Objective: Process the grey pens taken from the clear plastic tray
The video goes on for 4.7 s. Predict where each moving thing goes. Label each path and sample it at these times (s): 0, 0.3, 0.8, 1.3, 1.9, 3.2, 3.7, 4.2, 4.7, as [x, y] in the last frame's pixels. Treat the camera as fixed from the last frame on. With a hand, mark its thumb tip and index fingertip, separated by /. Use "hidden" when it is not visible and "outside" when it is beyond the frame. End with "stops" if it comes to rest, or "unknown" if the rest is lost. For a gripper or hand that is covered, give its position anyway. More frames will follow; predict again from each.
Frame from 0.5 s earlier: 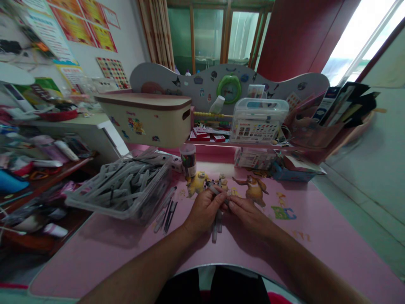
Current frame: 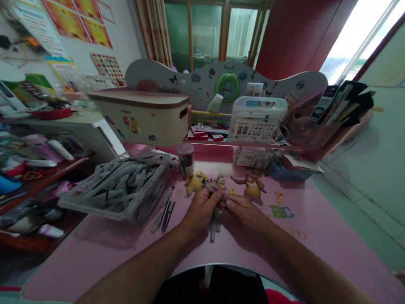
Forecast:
grey pen: [216, 192] [215, 191] [212, 188] [209, 218] [211, 184] [212, 187] [211, 185] [208, 183] [178, 175]
left hand: [225, 190]/[221, 195] [225, 190]/[222, 195] [218, 185]/[214, 189] [227, 203]/[226, 202] [222, 188]/[223, 185] [219, 184]/[219, 184] [217, 182]/[217, 183] [212, 178]/[213, 183] [183, 170]/[187, 171]
right hand: [224, 202]/[223, 211] [224, 201]/[224, 212] [224, 199]/[229, 211] [233, 191]/[235, 200] [236, 182]/[240, 193] [233, 187]/[236, 198] [233, 186]/[236, 196] [233, 190]/[235, 196] [237, 192]/[243, 196]

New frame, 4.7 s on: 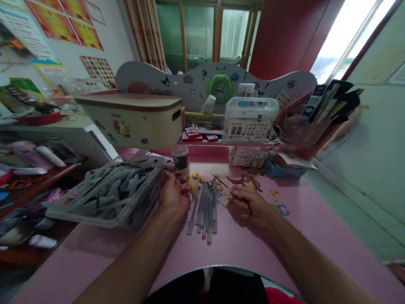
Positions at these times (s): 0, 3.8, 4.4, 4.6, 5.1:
right hand: [232, 192]/[238, 196] [233, 193]/[229, 194] [225, 208]/[218, 209] [220, 212]/[212, 214] [225, 205]/[223, 203]

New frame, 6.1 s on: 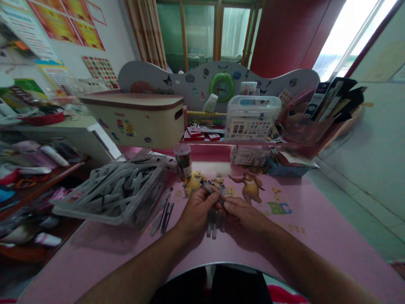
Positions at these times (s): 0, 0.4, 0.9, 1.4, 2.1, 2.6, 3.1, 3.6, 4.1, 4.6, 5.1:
grey pen: [214, 192] [213, 192] [213, 192] [212, 189] [201, 210] [203, 216] [206, 188] [207, 189] [207, 189] [202, 185] [202, 185]
left hand: [220, 193]/[219, 195] [221, 194]/[218, 196] [221, 193]/[219, 196] [220, 191]/[217, 193] [214, 189]/[212, 182] [220, 201]/[222, 201] [214, 185]/[217, 187] [215, 186]/[218, 189] [215, 187]/[218, 189] [210, 182]/[213, 186] [205, 180]/[210, 185]
right hand: [221, 205]/[216, 208] [219, 207]/[215, 210] [219, 205]/[214, 204] [219, 203]/[213, 206] [229, 199]/[227, 196] [228, 191]/[233, 203] [227, 194]/[230, 192] [227, 194]/[229, 194] [229, 188]/[228, 200] [227, 196]/[233, 194] [227, 198]/[232, 201]

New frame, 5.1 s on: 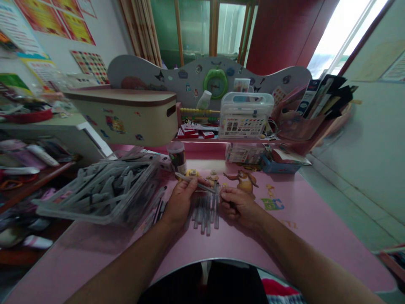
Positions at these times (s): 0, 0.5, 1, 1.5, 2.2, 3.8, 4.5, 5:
grey pen: [195, 182] [185, 178] [197, 188] [206, 203] [206, 203] hidden hidden hidden
thin black pen refill: hidden [211, 180] [229, 179] hidden hidden hidden hidden hidden
left hand: [198, 178]/[203, 182] [195, 179]/[196, 174] [200, 180]/[203, 184] [212, 192]/[217, 187] [210, 193]/[215, 189] unknown
right hand: [221, 195]/[226, 198] [228, 194]/[234, 197] [230, 203]/[229, 190] [225, 199]/[216, 192] [227, 199]/[221, 176] [227, 192]/[222, 182] [220, 200]/[212, 198] [226, 200]/[222, 196]

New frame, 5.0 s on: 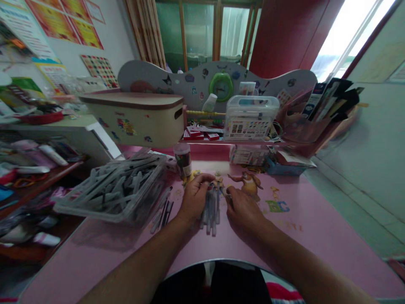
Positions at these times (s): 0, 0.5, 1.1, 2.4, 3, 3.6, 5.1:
grey pen: [223, 192] [215, 186] [213, 185] [212, 186] [202, 211] [208, 185] [203, 179]
left hand: [209, 182]/[214, 179] [220, 187]/[220, 186] [220, 186]/[218, 184] [220, 187]/[218, 186] [224, 197]/[222, 194] [221, 184]/[222, 184] [209, 174]/[211, 178]

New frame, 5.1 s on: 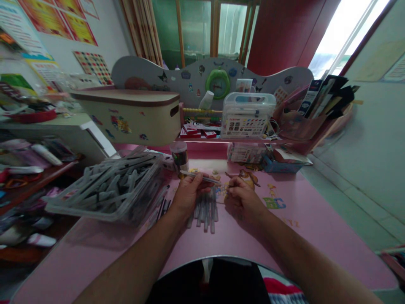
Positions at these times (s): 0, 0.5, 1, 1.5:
grey pen: [199, 177] [185, 172] [205, 186] [214, 205]
left hand: [206, 172]/[208, 176] [185, 165]/[190, 168] [208, 176]/[209, 185] [217, 189]/[223, 186]
right hand: [228, 190]/[232, 187] [230, 187]/[239, 192] [224, 200]/[224, 189] [224, 201]/[214, 182]

